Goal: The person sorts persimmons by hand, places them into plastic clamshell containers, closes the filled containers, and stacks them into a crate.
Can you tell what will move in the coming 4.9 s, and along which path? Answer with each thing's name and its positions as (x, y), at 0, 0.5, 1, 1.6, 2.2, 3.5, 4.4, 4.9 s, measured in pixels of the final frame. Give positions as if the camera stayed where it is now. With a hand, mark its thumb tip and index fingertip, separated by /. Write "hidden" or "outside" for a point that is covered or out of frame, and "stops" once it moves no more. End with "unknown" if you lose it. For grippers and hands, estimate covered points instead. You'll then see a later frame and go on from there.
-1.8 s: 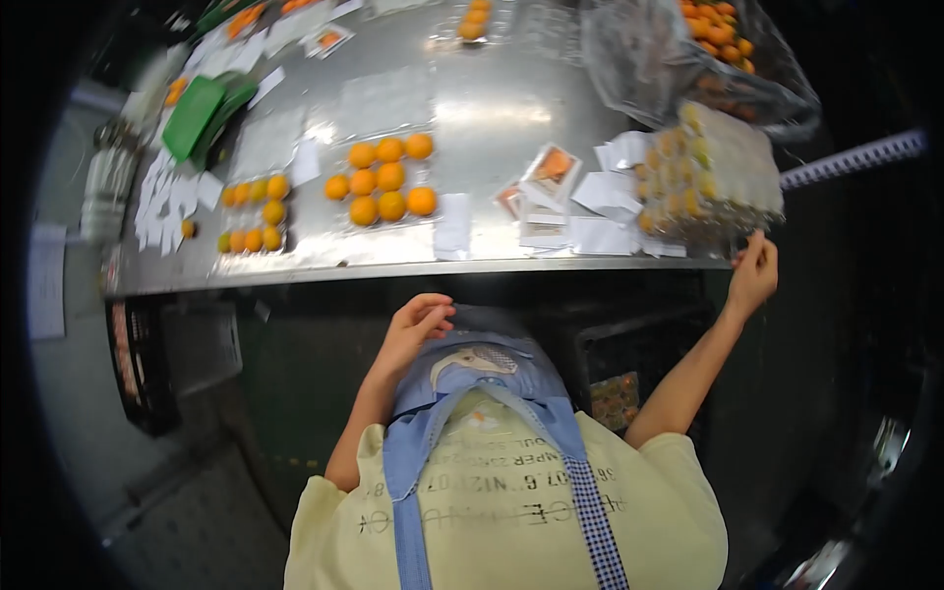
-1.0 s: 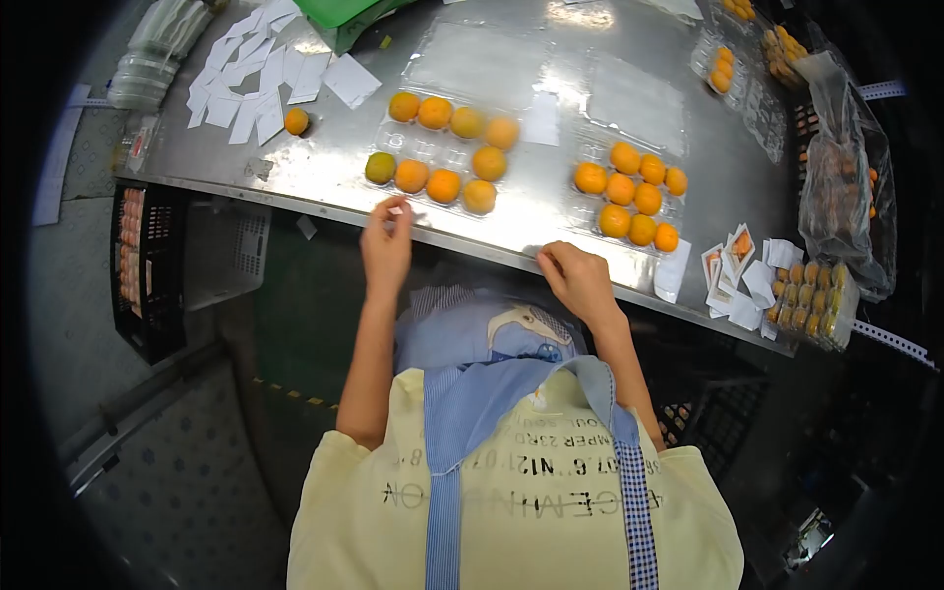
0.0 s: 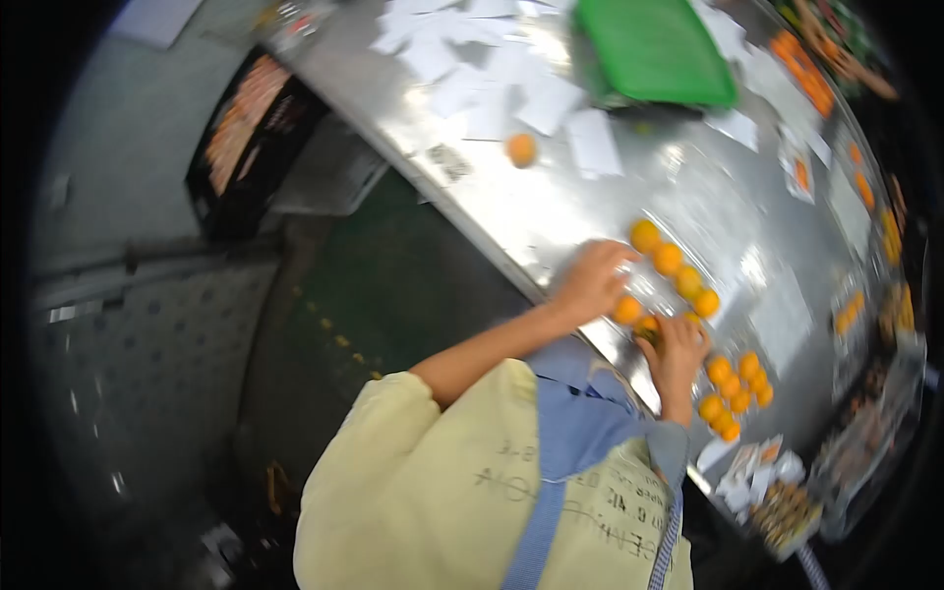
orange persimmon: (647, 327) (679, 331) (668, 342) (660, 340) (713, 349) hidden hidden hidden
pale orange persimmon: (627, 310) hidden hidden hidden hidden (635, 311) (654, 317) (652, 324)
left hand: (623, 276)/(632, 259) (665, 312)/(683, 320) (668, 335)/(681, 322) (666, 331)/(676, 323) (660, 307)/(661, 311) (611, 283)/(619, 267) (642, 287)/(655, 297) (647, 291)/(660, 317)
right hand: (643, 343)/(660, 316) (669, 348)/(705, 319) (671, 358)/(692, 330) (687, 338)/(681, 325) (738, 358)/(731, 344) (631, 320)/(651, 301) (654, 347)/(680, 309) (646, 345)/(676, 313)

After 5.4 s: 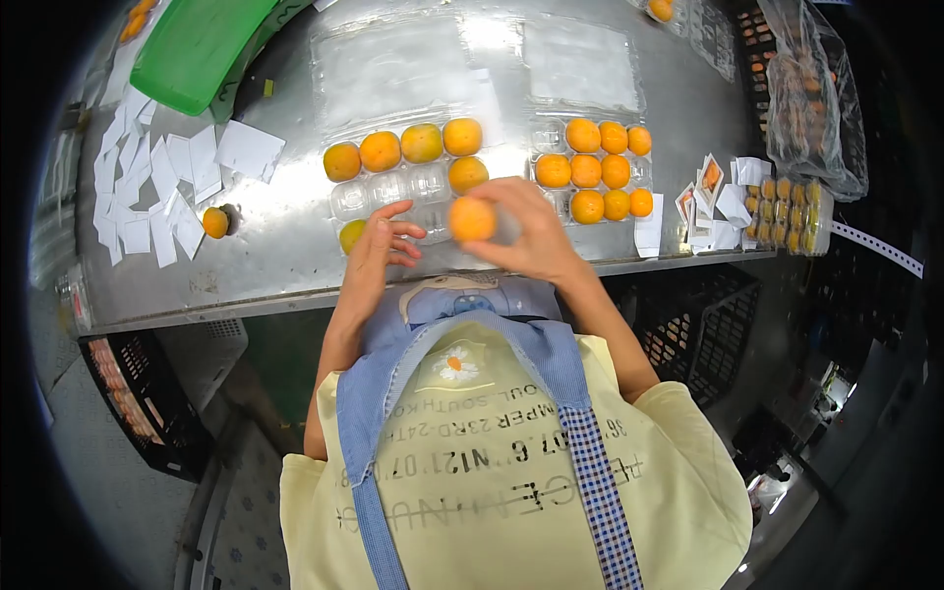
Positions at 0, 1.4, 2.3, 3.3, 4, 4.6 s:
pale orange persimmon: (472, 220) hidden (554, 208) stops
yellow-orange persimmon: (468, 174) (468, 174) (484, 164) (433, 217) (424, 212) (413, 214)
left hand: (381, 217)/(412, 209) (329, 237)/(324, 217) (351, 220)/(350, 201) (412, 215)/(428, 187) (408, 212)/(421, 186) (408, 213)/(412, 188)
right hand: (474, 242)/(477, 195) (474, 151)/(470, 123) (480, 181)/(498, 149) (447, 206)/(439, 188) (439, 216)/(436, 188) (434, 215)/(426, 196)

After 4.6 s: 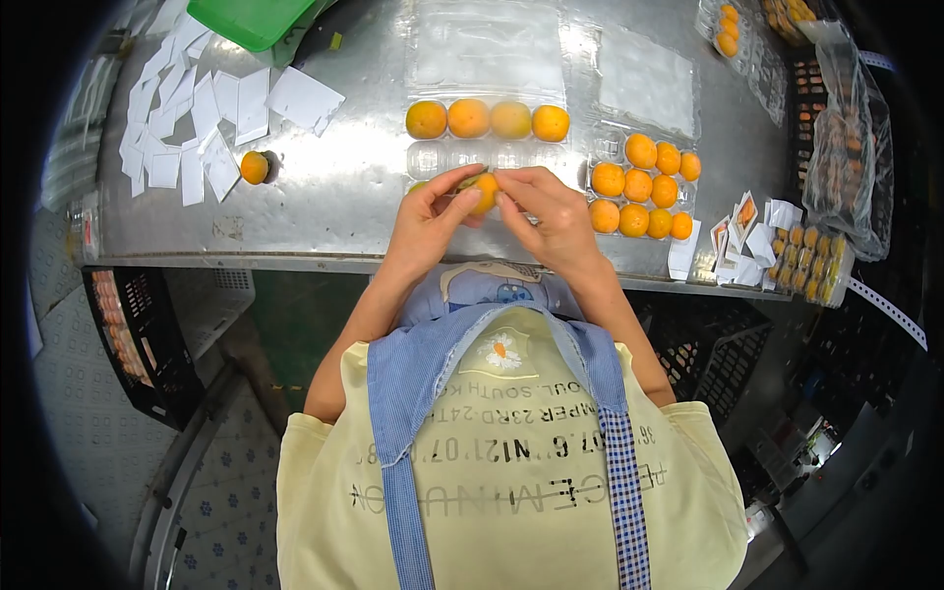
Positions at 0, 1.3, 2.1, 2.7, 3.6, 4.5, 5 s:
yellow-orange persimmon: (478, 193) (704, 123) hidden hidden hidden hidden hidden
yellow-orange persimmon: (550, 122) (550, 122) (551, 121) (580, 131) (617, 142) (609, 145) (609, 145)
left hand: (476, 191)/(481, 168) (477, 171)/(499, 174) (454, 177)/(468, 173) (455, 174)/(468, 170) (454, 174)/(467, 170) (368, 168)/(374, 159) (376, 174)/(380, 167)
right hand: (505, 198)/(501, 178) (695, 137)/(688, 126) (560, 134)/(568, 106) (583, 153)/(595, 112) (624, 156)/(630, 125) (471, 159)/(470, 131) (517, 163)/(514, 148)

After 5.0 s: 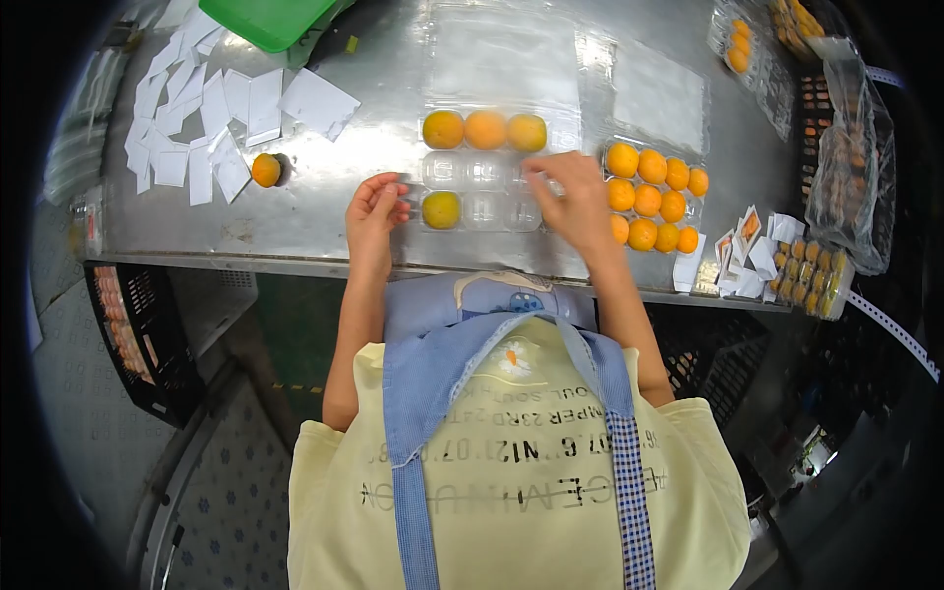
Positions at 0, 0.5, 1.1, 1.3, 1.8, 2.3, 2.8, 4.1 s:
clear clamshell container partly filled with persimmons: (501, 150) (501, 150) (511, 163) (500, 167) (259, 164) (155, 175) (161, 164) (161, 164)
orange persimmon with a green patch: (265, 170) (265, 170) (265, 170) (265, 170) (265, 170) (265, 170) (271, 168) (504, 223)
left hand: (393, 184)/(396, 176) (397, 174)/(400, 167) (433, 89)/(434, 98) (413, 99)/(413, 101) (179, 194)/(190, 184) (134, 209)/(143, 212) (139, 213)/(129, 209) (508, 255)/(525, 205)
right hand: (535, 178)/(533, 163) (566, 217)/(574, 203) (558, 235)/(544, 242) (562, 245)/(550, 247) (369, 159)/(372, 173) (174, 140)/(182, 144) (249, 191)/(252, 150) (530, 244)/(535, 208)

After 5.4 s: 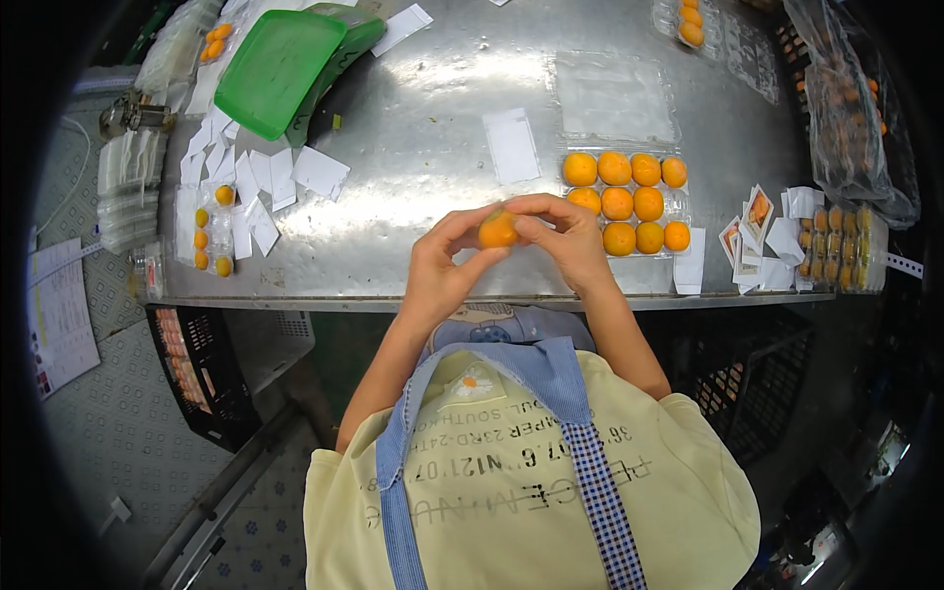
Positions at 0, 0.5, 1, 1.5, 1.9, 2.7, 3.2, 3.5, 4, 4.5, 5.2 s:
orange persimmon with a green patch: (499, 232) (535, 224) hidden hidden hidden hidden hidden hidden hidden hidden hidden
clear clamshell container full of persimmons: hidden hidden hidden hidden hidden (721, 389) (721, 389) (714, 388) (730, 390) (814, 430) (450, 225)
left hand: (503, 249)/(499, 206) (524, 242)/(518, 197) (490, 226)/(492, 215) (458, 235)/(464, 223) (451, 256)/(459, 249) (531, 296)/(529, 302) (546, 262)/(527, 262) (535, 254)/(510, 249) (536, 256)/(513, 249) (543, 259)/(541, 255) (400, 237)/(423, 214)
right hand: (520, 221)/(509, 205) (552, 238)/(542, 200) unknown

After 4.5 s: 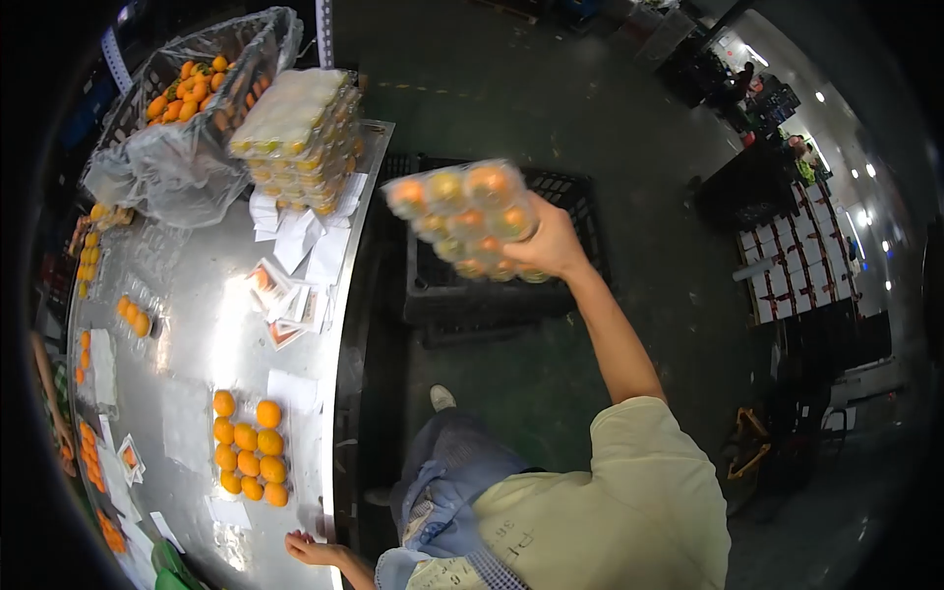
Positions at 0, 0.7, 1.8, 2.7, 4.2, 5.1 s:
clear clamshell container full of persimmons: (469, 218) (258, 589) outside outside (261, 566) outside
bright orange persimmon: hidden hidden hidden hidden (260, 579) outside
left hand: (285, 535)/(288, 529) outside outside outside outside outside
right hand: (495, 242)/(506, 207) (228, 562)/(215, 570) outside outside (263, 577)/(251, 576) outside

